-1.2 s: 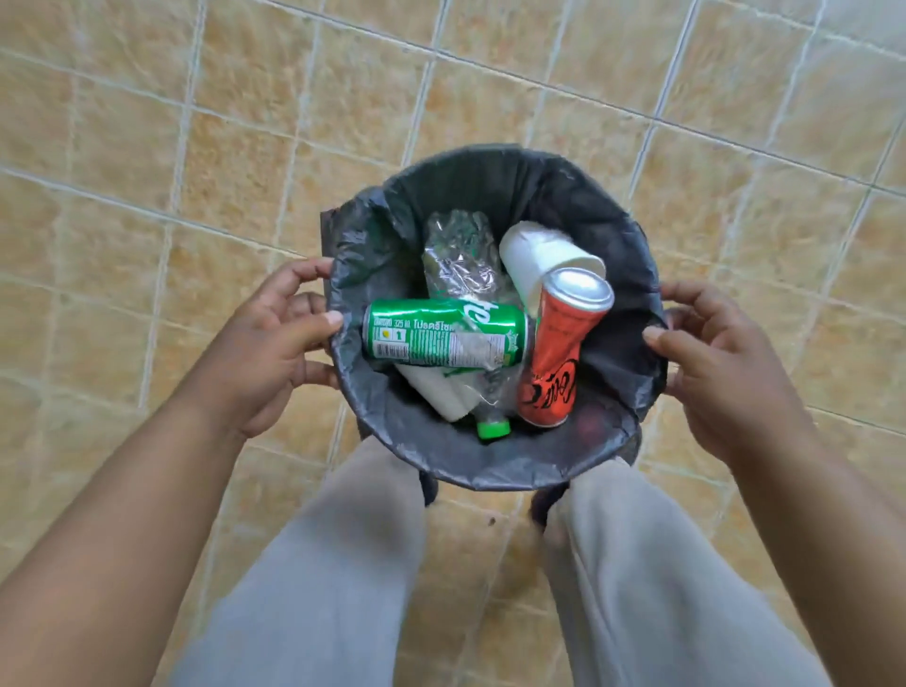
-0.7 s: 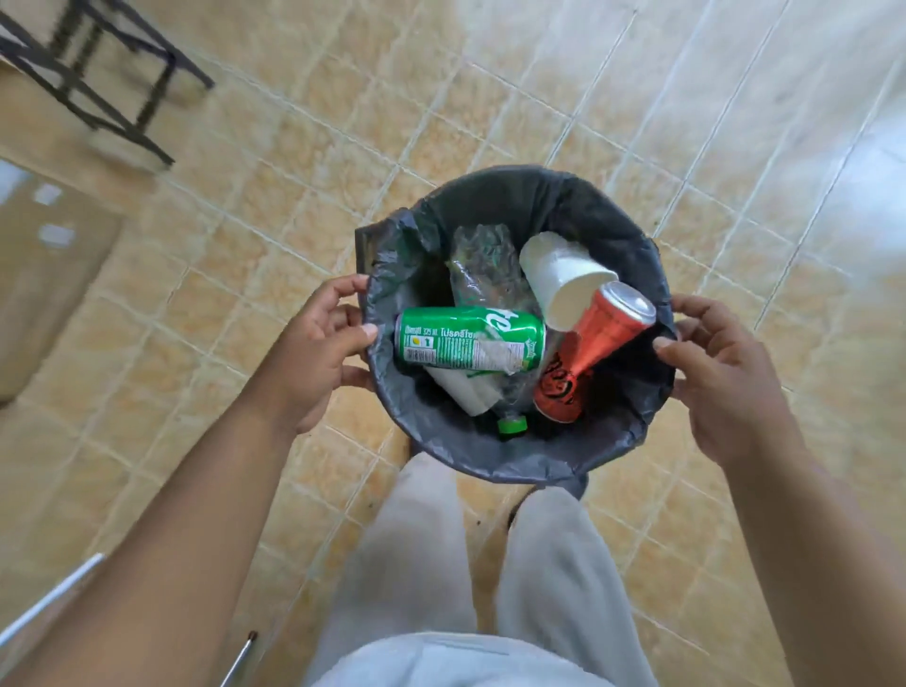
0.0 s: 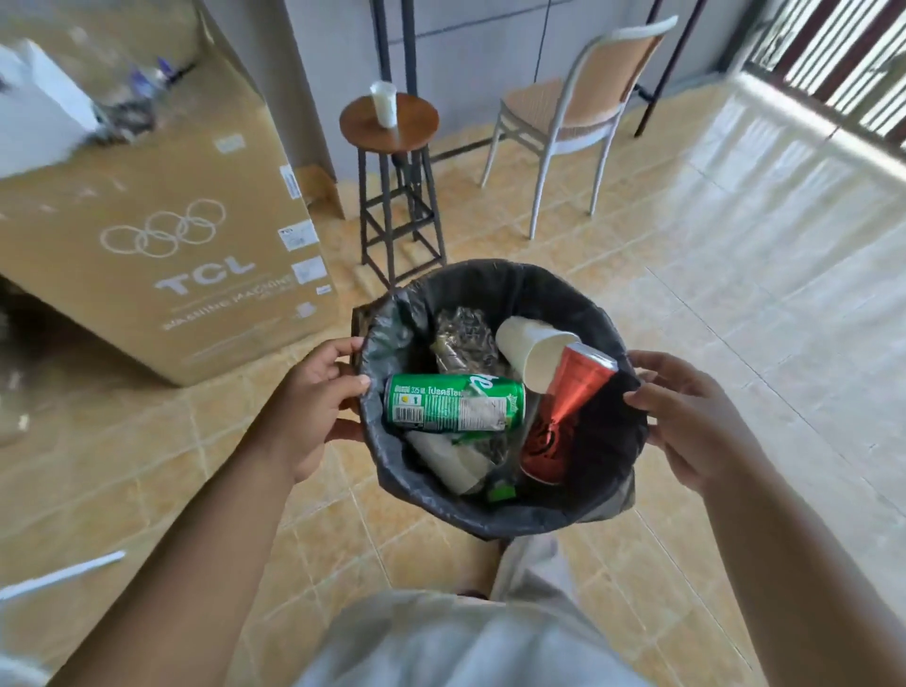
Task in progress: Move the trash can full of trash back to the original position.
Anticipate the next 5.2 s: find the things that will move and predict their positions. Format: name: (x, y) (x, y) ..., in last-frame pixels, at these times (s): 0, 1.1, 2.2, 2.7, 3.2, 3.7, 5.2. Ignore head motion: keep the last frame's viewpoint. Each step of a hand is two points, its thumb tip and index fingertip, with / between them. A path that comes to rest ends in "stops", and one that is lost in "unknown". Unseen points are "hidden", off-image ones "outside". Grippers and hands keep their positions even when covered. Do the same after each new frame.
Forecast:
trash can with black liner, full of trash: (500, 397) (145, 286) outside outside outside outside hidden
left hand: (364, 381)/(375, 346) (8, 367)/outside outside outside outside outside unknown
right hand: (630, 401)/(615, 366) (236, 217)/(201, 206) outside outside outside outside unknown

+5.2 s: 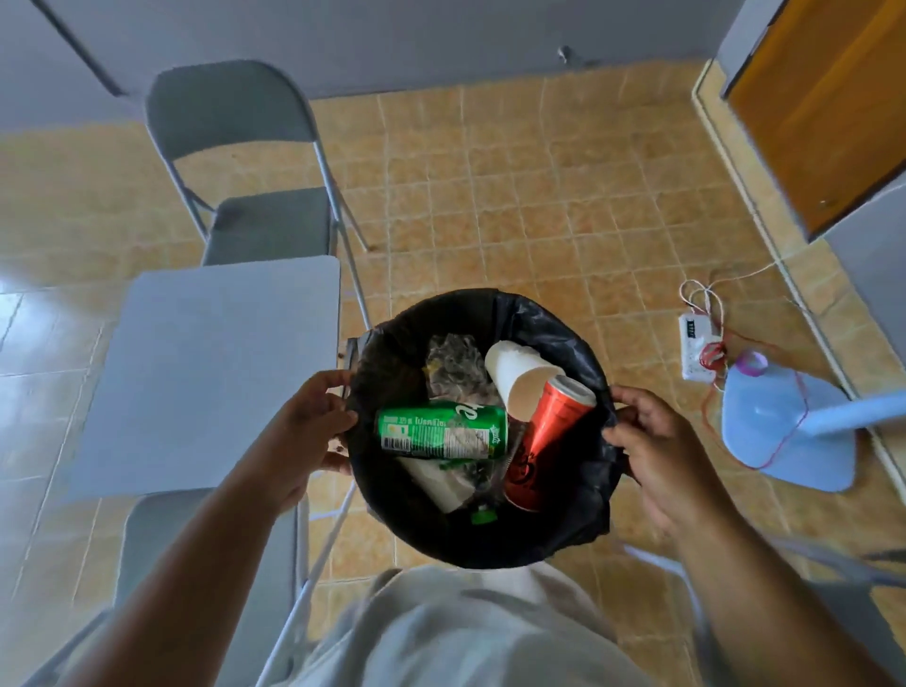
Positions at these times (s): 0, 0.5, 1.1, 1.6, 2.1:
trash can with black liner, full of trash: (484, 428) (436, 358) (412, 365) (426, 393) (421, 398)
left hand: (353, 419)/(366, 386) (325, 374)/(332, 346) (331, 385)/(338, 354) (373, 416)/(374, 396) (374, 424)/(375, 405)
right hand: (604, 435)/(596, 396) (531, 353)/(520, 319) (486, 373)/(480, 345) (478, 399)/(472, 380) (468, 399)/(460, 386)

